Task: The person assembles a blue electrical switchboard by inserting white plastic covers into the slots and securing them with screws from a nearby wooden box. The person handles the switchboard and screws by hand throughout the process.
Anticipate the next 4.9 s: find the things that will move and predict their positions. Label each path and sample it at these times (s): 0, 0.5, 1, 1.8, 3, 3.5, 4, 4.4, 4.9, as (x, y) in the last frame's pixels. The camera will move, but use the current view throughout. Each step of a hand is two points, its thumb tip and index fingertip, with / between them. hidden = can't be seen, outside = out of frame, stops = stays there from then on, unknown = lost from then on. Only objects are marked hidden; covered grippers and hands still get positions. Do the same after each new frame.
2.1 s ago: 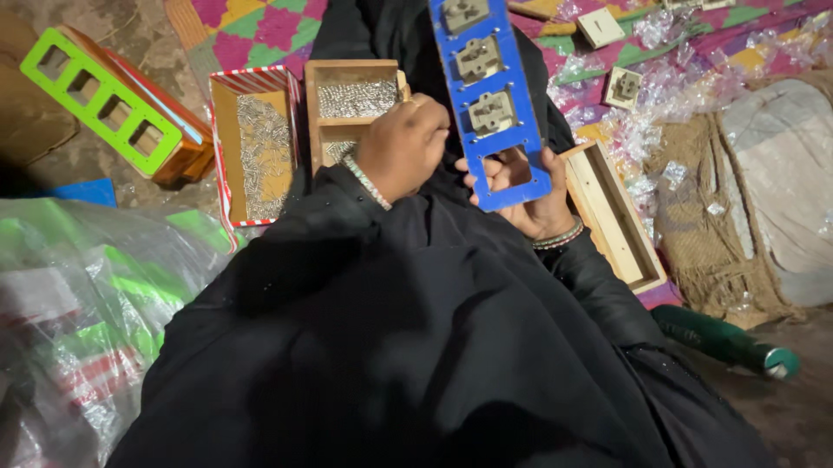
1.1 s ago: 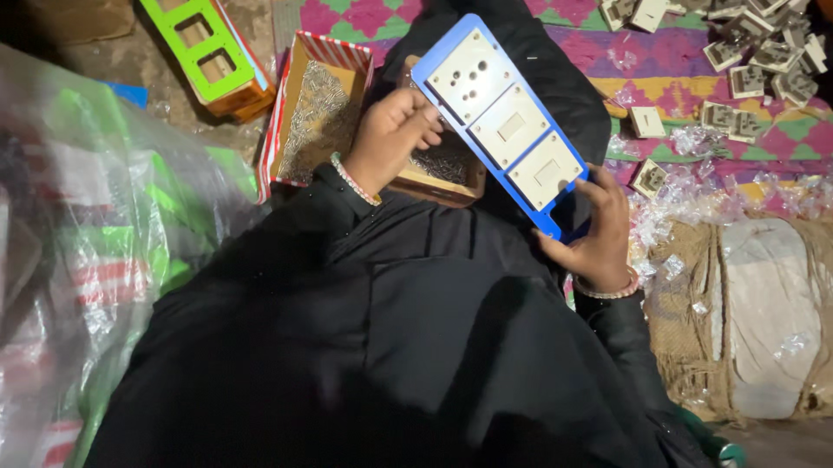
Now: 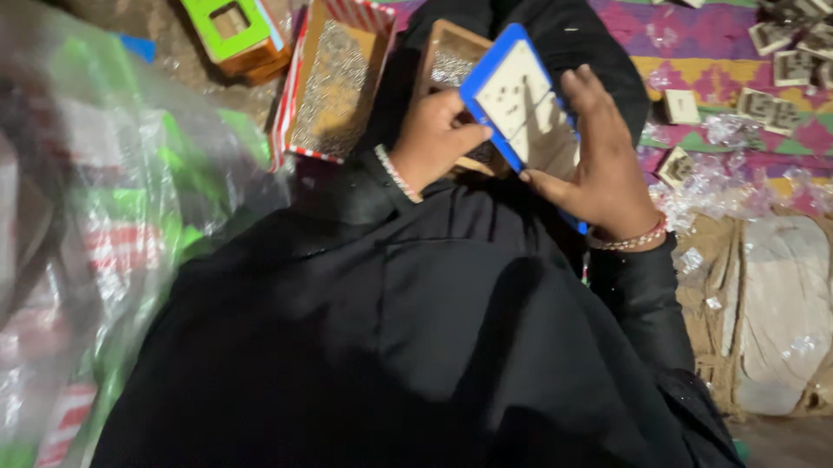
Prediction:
blue switchboard with white switches: (534, 127) (571, 145) (561, 185) (565, 191) (575, 194) (579, 191) (585, 191) (588, 188) (575, 184)
left hand: (487, 130)/(495, 107) (459, 100)/(456, 87) (465, 120)/(465, 118) (361, 94)/(370, 77) (375, 37)/(377, 34) (495, 123)/(497, 120) (505, 142)/(502, 132) (509, 151)/(533, 119) (507, 143)/(522, 128)
right hand: (529, 177)/(567, 80) (534, 177)/(583, 92) (517, 204)/(555, 129) (522, 207)/(552, 137) (521, 203)/(556, 134) (520, 198)/(556, 129) (524, 198)/(557, 130) (529, 193)/(572, 130) (524, 198)/(557, 141)

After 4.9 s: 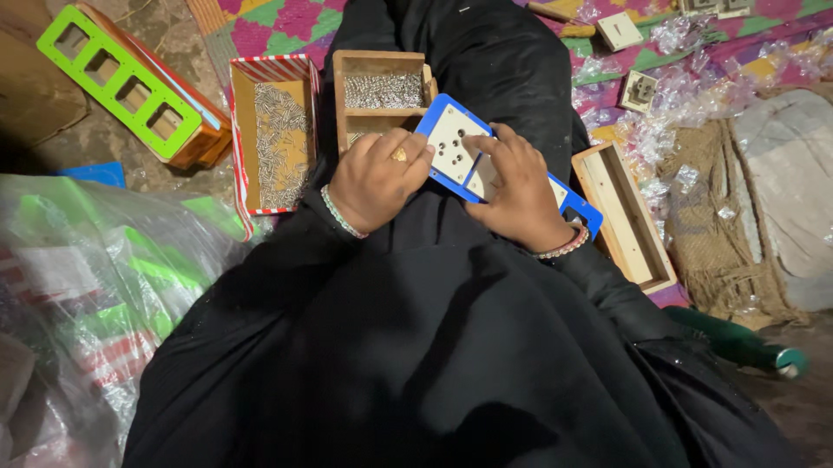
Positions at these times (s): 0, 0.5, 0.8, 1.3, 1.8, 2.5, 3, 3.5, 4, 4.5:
blue switchboard with white switches: (505, 172) (497, 164) (490, 161) (466, 155) (540, 157) (524, 164) (522, 163) (522, 169) stops
left hand: (423, 165)/(430, 146) (424, 142)/(427, 113) (425, 147)/(429, 116) (423, 151)/(427, 119) (392, 106)/(391, 91) (381, 81)/(380, 83) (417, 63)/(409, 63) (478, 70)/(476, 69) stops
right hand: (473, 200)/(473, 140) (470, 195)/(476, 133) (455, 203)/(456, 133) (453, 194)/(438, 148) (555, 104)/(546, 54) (530, 101)/(495, 60) (527, 98)/(486, 64) (523, 106)/(481, 68) stops

